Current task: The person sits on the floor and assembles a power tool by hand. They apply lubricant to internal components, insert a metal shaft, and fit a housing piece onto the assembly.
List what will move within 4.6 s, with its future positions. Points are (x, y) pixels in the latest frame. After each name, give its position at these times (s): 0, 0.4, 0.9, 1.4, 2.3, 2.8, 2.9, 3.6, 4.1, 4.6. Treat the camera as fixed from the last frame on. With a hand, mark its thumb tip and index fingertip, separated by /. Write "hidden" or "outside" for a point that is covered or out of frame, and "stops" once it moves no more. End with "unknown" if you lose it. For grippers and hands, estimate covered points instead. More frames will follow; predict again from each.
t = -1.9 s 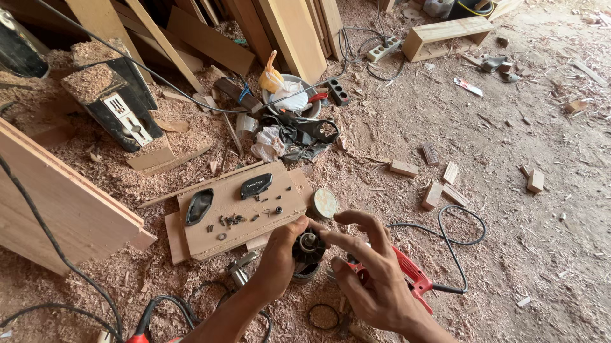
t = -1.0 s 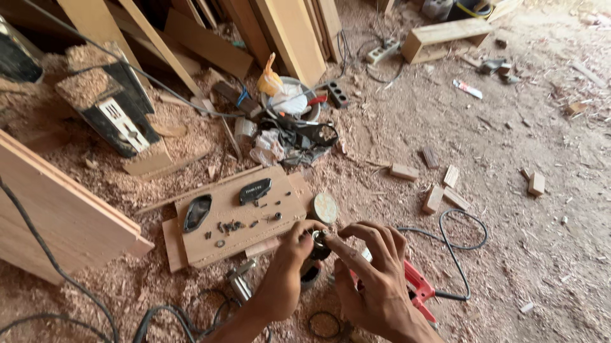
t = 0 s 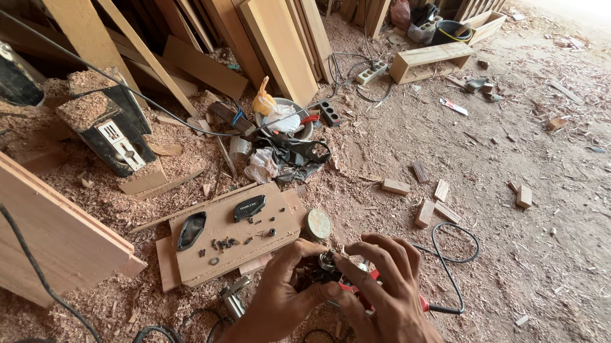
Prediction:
motor armature with black fan: (323, 267) (321, 265) (324, 265) (324, 264) (317, 260) (322, 262) (323, 262) (311, 254) (275, 259) (269, 275)
left hand: (335, 285)/(330, 256) (334, 281)/(329, 257) (335, 279)/(327, 256) (338, 276)/(333, 249) (336, 272)/(319, 243) (337, 273)/(323, 244) (336, 273)/(322, 246) (328, 263)/(315, 240) (285, 271)/(275, 233) (272, 293)/(269, 262)
right hand: (338, 288)/(336, 261) (335, 291)/(337, 266) (340, 284)/(349, 253) (332, 287)/(334, 251) (340, 276)/(337, 252) (336, 278)/(341, 253) (338, 277)/(341, 255) (351, 278)/(351, 263) (361, 266)/(371, 234) (356, 274)/(361, 247)

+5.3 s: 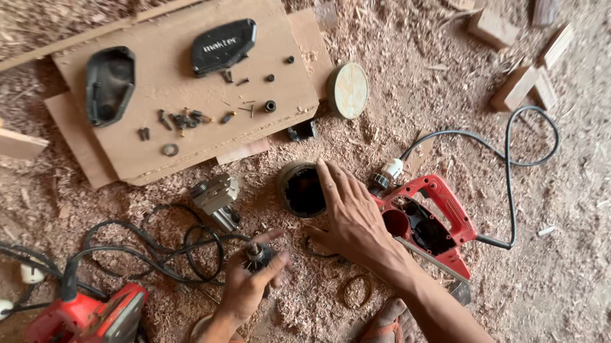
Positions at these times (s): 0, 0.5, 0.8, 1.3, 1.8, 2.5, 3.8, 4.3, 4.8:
motor armature with black fan: (258, 258) (252, 245) (244, 246) (228, 243) (227, 241) (230, 250) (265, 242) (269, 267) (262, 252)
open grease can: (304, 189) (304, 210) (300, 230) (286, 250) (286, 248) (289, 249) (302, 195) (314, 161) (314, 161)
left hand: (284, 256)/(283, 236) (276, 240)/(266, 207) (262, 255)/(260, 206) (234, 253)/(266, 201) (245, 263)/(258, 200) (261, 274)/(262, 201) (285, 239)/(284, 245) (292, 259)/(290, 226) (286, 253)/(287, 221)
right hand: (308, 230)/(328, 159) (317, 254)/(364, 165) (319, 278)/(358, 186) (307, 294)/(333, 243) (308, 300)/(299, 257) (308, 299)/(296, 273) (290, 287)/(343, 188) (411, 204)/(447, 151) (377, 162)/(401, 119)

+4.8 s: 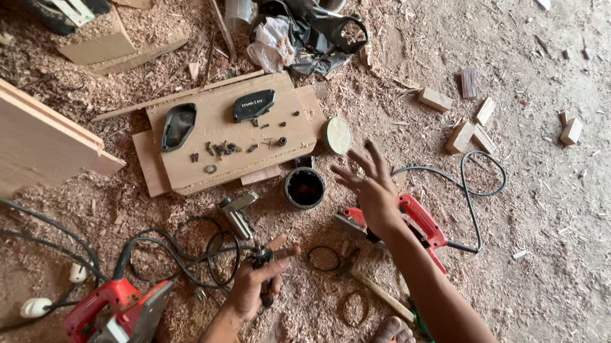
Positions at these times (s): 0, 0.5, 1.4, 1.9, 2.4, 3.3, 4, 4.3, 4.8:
motor armature with black fan: (263, 267) (249, 256) (181, 193) (154, 108) (152, 98) (129, 118) (339, 261) (359, 260) (359, 258)
left hand: (285, 263)/(283, 239) (273, 251)/(272, 223) (195, 199)/(188, 215) (140, 101)/(139, 87) (148, 96)/(138, 87) (160, 130)/(155, 116) (349, 267)/(351, 243) (359, 282)/(370, 243) (366, 292)/(360, 230)
right hand: (355, 176)/(370, 141) (332, 95)/(344, 77) (238, 112)/(215, 48) (203, 103)/(177, 51) (181, 97)/(163, 54) (304, 82)/(258, 54) (486, 261)/(444, 238) (474, 337)/(423, 283) (444, 314)/(391, 258)

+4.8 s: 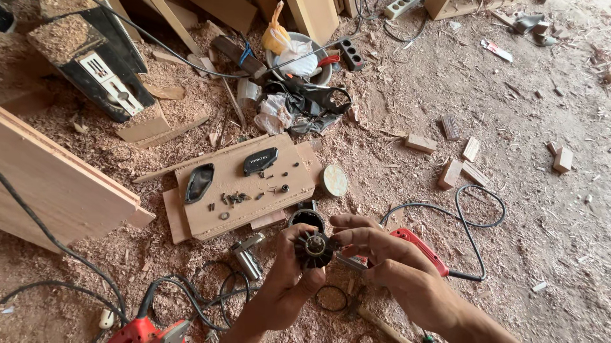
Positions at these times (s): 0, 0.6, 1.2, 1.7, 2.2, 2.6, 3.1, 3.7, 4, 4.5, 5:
motor armature with black fan: (313, 249) (312, 243) (319, 254) (321, 258) (320, 264) (319, 258) (319, 252) (315, 256) (313, 265) (313, 261) (315, 267)
left hand: (316, 270)/(317, 230) (314, 263)/(316, 229) (326, 273)/(319, 237) (315, 271)/(333, 242) (302, 269)/(332, 247) (314, 271)/(322, 239) (331, 265)/(317, 240) (309, 261)/(306, 240) (288, 251)/(321, 249) (288, 247)/(321, 246) (292, 253)/(324, 250)
right hand: (374, 278)/(335, 243) (350, 271)/(324, 235) (367, 274)/(340, 249) (350, 267)/(331, 244) (366, 282)/(331, 248) (363, 287)/(332, 248) (358, 295)/(333, 252) (373, 262)/(351, 249) (369, 265)/(337, 247) (351, 265)/(324, 246) (350, 262)/(326, 245)

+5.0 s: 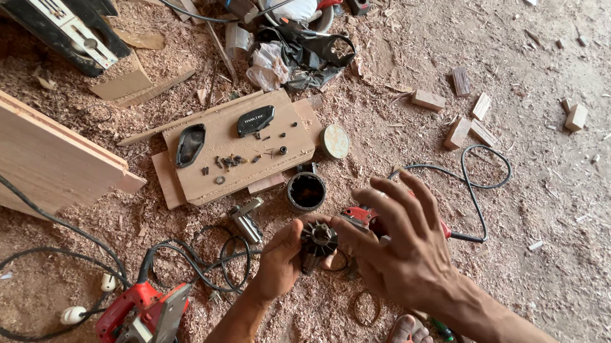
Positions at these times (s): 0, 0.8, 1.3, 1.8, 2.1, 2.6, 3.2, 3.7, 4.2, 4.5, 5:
motor armature with black fan: (318, 240) (328, 239) (328, 239) (329, 237) (321, 238) (320, 264) (318, 267) (320, 257) (323, 243) (289, 230) (290, 236)
left hand: (293, 225)/(327, 223) (305, 235)/(337, 227) (305, 239)/(327, 219) (329, 247)/(324, 218) (335, 246)/(317, 220) (300, 238)/(320, 209) (301, 236)/(324, 205) (293, 230)/(304, 194) (298, 231)/(290, 192) (267, 217)/(267, 187) (281, 217)/(283, 199)
right hand: (357, 239)/(332, 222) (357, 276)/(344, 234) (376, 273)/(346, 233) (369, 287)/(343, 233) (374, 275)/(336, 238) (378, 262)/(345, 240) (367, 277)/(329, 253) (368, 266)/(335, 247) (369, 270)/(344, 250) (344, 229)/(333, 207) (323, 223)/(318, 203)

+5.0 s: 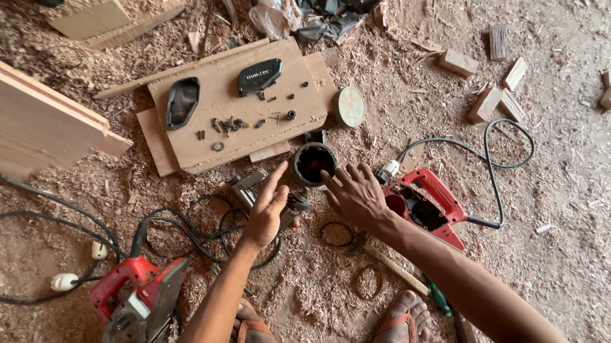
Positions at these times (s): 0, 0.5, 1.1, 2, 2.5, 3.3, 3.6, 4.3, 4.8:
motor armature with black fan: (292, 207) (301, 204) (299, 206) (299, 217) (297, 222) (303, 228) (301, 232) (296, 254) (280, 278)
left hand: (284, 187)/(286, 165) (290, 191)/(287, 167) (292, 191)/(287, 167) (286, 202)/(277, 178) (284, 206)/(276, 191) (292, 211)/(285, 199) (291, 213)/(284, 198) (287, 233)/(293, 220) (267, 261)/(276, 249)
right hand: (326, 193)/(323, 170) (325, 195)/(324, 172) (339, 209)/(320, 184) (344, 206)/(326, 181) (360, 185)/(336, 171) (341, 177)/(329, 173) (352, 154)/(351, 145) (456, 114)/(460, 126) (485, 133)/(478, 118)

